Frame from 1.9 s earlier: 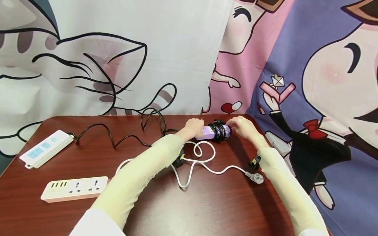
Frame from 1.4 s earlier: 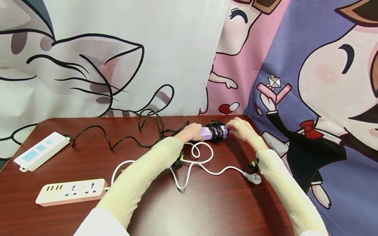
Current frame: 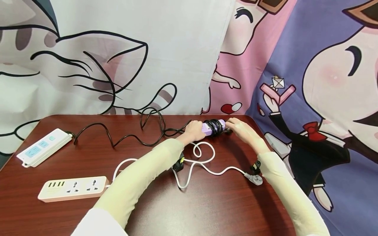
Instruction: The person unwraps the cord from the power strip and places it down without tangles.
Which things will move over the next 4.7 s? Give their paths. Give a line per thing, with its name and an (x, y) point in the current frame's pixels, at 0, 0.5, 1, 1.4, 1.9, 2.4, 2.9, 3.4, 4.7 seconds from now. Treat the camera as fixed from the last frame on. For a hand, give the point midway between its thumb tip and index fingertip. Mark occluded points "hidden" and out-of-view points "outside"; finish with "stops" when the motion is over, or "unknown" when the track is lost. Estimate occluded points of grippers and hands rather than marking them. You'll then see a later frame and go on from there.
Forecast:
purple and white power strip with black cord: (210, 128) (211, 124) (213, 121) (213, 121) (213, 121) (213, 120) (210, 123) (209, 128) (207, 123)
left hand: (202, 132) (203, 129) (206, 126) (206, 124) (206, 124) (208, 123) (205, 126) (204, 129) (201, 124)
right hand: (228, 127) (228, 130) (229, 131) (228, 131) (226, 132) (232, 127) (234, 121) (232, 117) (244, 117)

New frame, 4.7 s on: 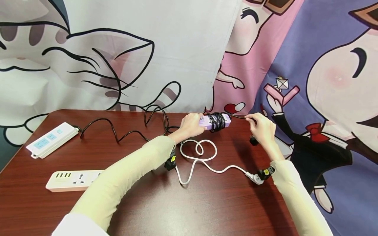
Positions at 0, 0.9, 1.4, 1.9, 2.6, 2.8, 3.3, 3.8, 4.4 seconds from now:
purple and white power strip with black cord: (210, 122) (210, 118) (214, 117) (214, 112) (211, 112) (210, 114) stops
left hand: (205, 122) (204, 120) (207, 119) (207, 113) (204, 114) (204, 115) stops
right hand: (247, 117) (248, 128) (252, 127) (254, 130) (252, 127) (250, 125) (244, 129) (233, 126) (219, 129)

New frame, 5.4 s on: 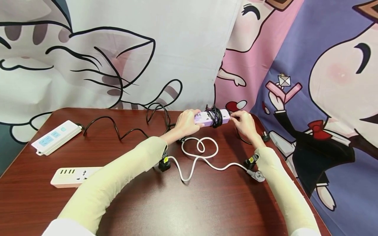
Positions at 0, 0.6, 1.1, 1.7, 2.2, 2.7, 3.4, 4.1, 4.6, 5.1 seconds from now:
purple and white power strip with black cord: (208, 118) (208, 120) (206, 119) (201, 116) (201, 116) (199, 114) (200, 115) (199, 116) (200, 117) (200, 119)
left hand: (201, 118) (202, 120) (200, 119) (195, 117) (194, 117) (193, 117) (194, 116) (194, 118) (194, 119) (193, 121)
right hand: (230, 118) (232, 113) (236, 114) (240, 121) (244, 128) (245, 129) (225, 126) (218, 127) (223, 121) (228, 114)

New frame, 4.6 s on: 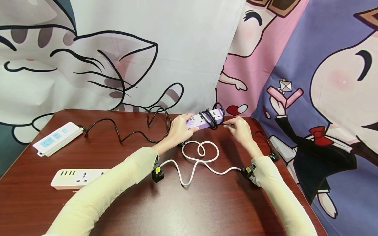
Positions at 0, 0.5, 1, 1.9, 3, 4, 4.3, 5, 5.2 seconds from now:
purple and white power strip with black cord: (201, 120) (201, 122) (200, 121) (197, 118) (201, 120) (202, 128) (201, 127) (196, 123) (195, 122)
left hand: (195, 122) (194, 124) (193, 124) (190, 121) (193, 122) (195, 129) (194, 128) (189, 125) (187, 124)
right hand: (224, 125) (229, 118) (236, 117) (243, 125) (229, 122) (225, 112) (228, 111) (237, 113) (239, 115)

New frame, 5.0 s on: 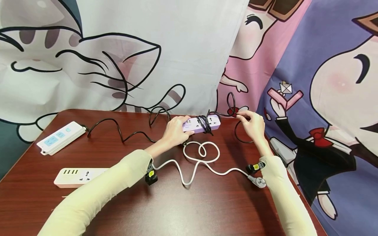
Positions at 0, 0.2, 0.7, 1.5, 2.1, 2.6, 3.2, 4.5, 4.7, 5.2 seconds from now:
purple and white power strip with black cord: (198, 124) (196, 123) (190, 118) (192, 113) (200, 120) (206, 124) (204, 123) (201, 124) stops
left hand: (191, 125) (189, 124) (182, 120) (183, 117) (192, 123) (198, 126) (196, 125) (193, 126) stops
right hand: (238, 114) (240, 116) (245, 121) (247, 123) (236, 119) (233, 117) (235, 126) (222, 124) (222, 128) (225, 122)

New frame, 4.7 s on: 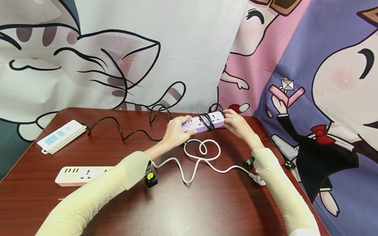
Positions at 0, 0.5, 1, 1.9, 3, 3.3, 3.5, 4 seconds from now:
right hand: (223, 125) (225, 120) (225, 115) (235, 114) (232, 108) (233, 102) stops

